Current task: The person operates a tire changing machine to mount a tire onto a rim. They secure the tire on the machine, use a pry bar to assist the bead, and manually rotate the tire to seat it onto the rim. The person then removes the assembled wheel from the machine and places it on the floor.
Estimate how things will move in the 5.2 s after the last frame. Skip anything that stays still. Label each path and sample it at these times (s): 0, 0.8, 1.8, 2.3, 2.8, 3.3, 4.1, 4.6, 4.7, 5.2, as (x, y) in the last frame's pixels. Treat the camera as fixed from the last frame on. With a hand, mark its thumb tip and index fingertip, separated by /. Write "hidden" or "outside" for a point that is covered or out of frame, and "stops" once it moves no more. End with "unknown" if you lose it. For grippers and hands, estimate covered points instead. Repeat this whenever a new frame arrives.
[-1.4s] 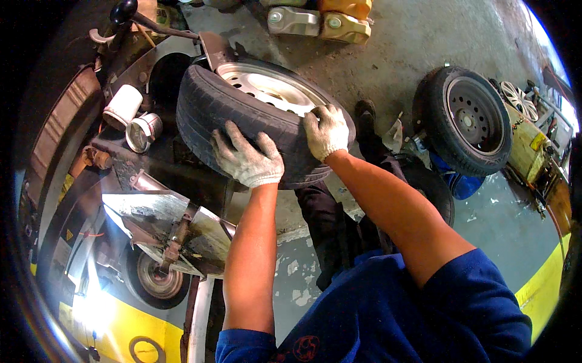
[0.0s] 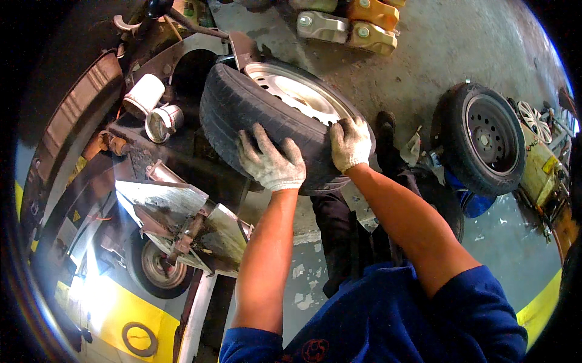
worn black tire on silver steel rim: (284, 123) (284, 125) (282, 127) (265, 136) (259, 122) (262, 111) (275, 139) (282, 113) (271, 132) (288, 122)
bead breaker lever with black knob and metal blade: (225, 36) (225, 36) (225, 36) (225, 36) (180, 40) (195, 18) (217, 22) (226, 23) stops
left hand: (288, 138)/(256, 123) (288, 142)/(258, 126) (273, 146)/(251, 133) (278, 144)/(251, 131) (276, 142)/(248, 128) (276, 139)/(247, 123) (258, 172)/(239, 170) (318, 192)/(309, 181) (294, 196)/(285, 180) (321, 190)/(310, 179)
right hand: (333, 127)/(341, 124) (333, 130)/(338, 128) (319, 133)/(325, 132) (179, 4)/outside (129, 10)/(147, 4) outside outside (336, 111)/(335, 108) (320, 116)/(319, 94) (350, 115)/(347, 123)

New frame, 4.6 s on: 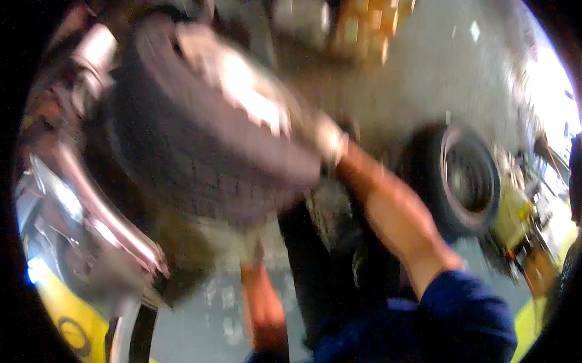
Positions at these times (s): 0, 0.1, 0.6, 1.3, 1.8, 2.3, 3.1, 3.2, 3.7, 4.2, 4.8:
worn black tire on silver steel rim: (216, 118) (191, 140) (222, 131) (216, 131) (205, 120) (208, 106) (205, 124) (205, 130) (206, 137) (194, 130) (208, 136)
left hand: (250, 231)/(241, 215) (213, 237)/(206, 212) (254, 230)/(243, 213) (189, 219)/(184, 199) (149, 131)/(121, 128) (160, 113)/(130, 108) (150, 100)/(126, 100) (148, 101)/(124, 102) (148, 120)/(127, 116) (152, 124)/(130, 117) (150, 130)/(130, 124)
right hand: (289, 125)/(288, 121) (262, 124)/(268, 95) (307, 133)/(301, 143) (292, 138)/(289, 151) (268, 103)/(266, 120) unknown

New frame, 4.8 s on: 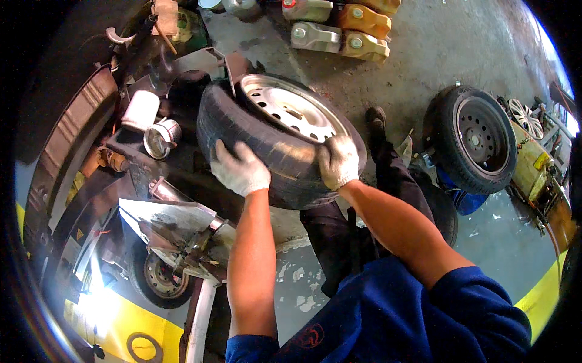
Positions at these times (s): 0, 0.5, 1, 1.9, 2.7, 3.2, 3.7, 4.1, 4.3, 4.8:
worn black tire on silver steel rim: (280, 138) (278, 139) (275, 145) (269, 139) (261, 148) (313, 166) (370, 163) (353, 190) (351, 177) (334, 174)
bead breaker lever with black knob and metal blade: (218, 58) (218, 58) (218, 58) (208, 53) (221, 72) (240, 107) stops
left hand: (241, 142)/(221, 140) (240, 146)/(222, 146) (238, 144)/(219, 145) (234, 138)/(220, 138) (261, 156)/(242, 152) (372, 201)/(355, 193) (392, 190)/(363, 172) (410, 189)/(400, 173) (408, 196)/(407, 182) (345, 194)/(319, 177)
right hand: (324, 150)/(327, 147) (321, 157)/(324, 153) (248, 14)/(251, 6) (139, 11)/(146, 2) (181, 14)/(179, 6) (347, 124)/(344, 113) (426, 187)/(418, 177) (356, 221)/(347, 217) (320, 200)/(315, 195) (378, 188)/(388, 171)

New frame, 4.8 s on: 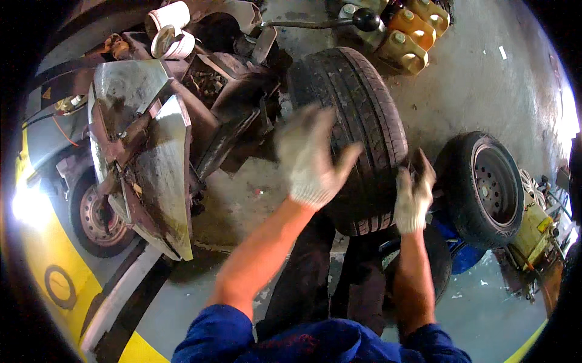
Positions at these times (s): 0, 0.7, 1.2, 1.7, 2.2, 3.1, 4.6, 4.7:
worn black tire on silver steel rim: (348, 136) (327, 114) (332, 104) (286, 124) (272, 85) (270, 60) (265, 81) (262, 81)
bead breaker lever with black knob and metal blade: (276, 25) (276, 25) outside outside outside outside outside outside
left hand: (361, 156)/(334, 118) (372, 151)/(316, 151) (394, 156)/(333, 148) (285, 120)/(259, 124) (293, 117)/(240, 100) (260, 22)/(223, 20) (253, 68)/(219, 66) (255, 66)/(220, 64)
right hand: (401, 170)/(417, 152) (351, 57)/(361, 35) outside unknown

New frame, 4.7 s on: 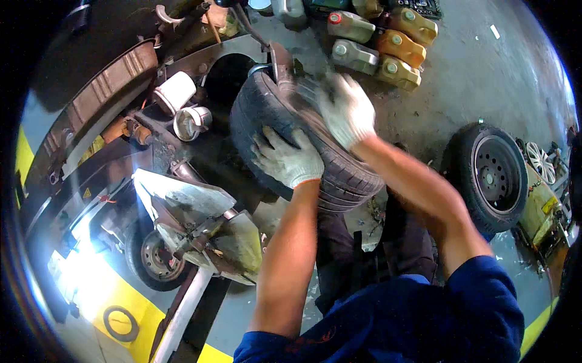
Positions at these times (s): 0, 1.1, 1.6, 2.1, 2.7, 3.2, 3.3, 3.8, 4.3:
right hand: (320, 91)/(329, 84) (359, 162)/(361, 158) stops

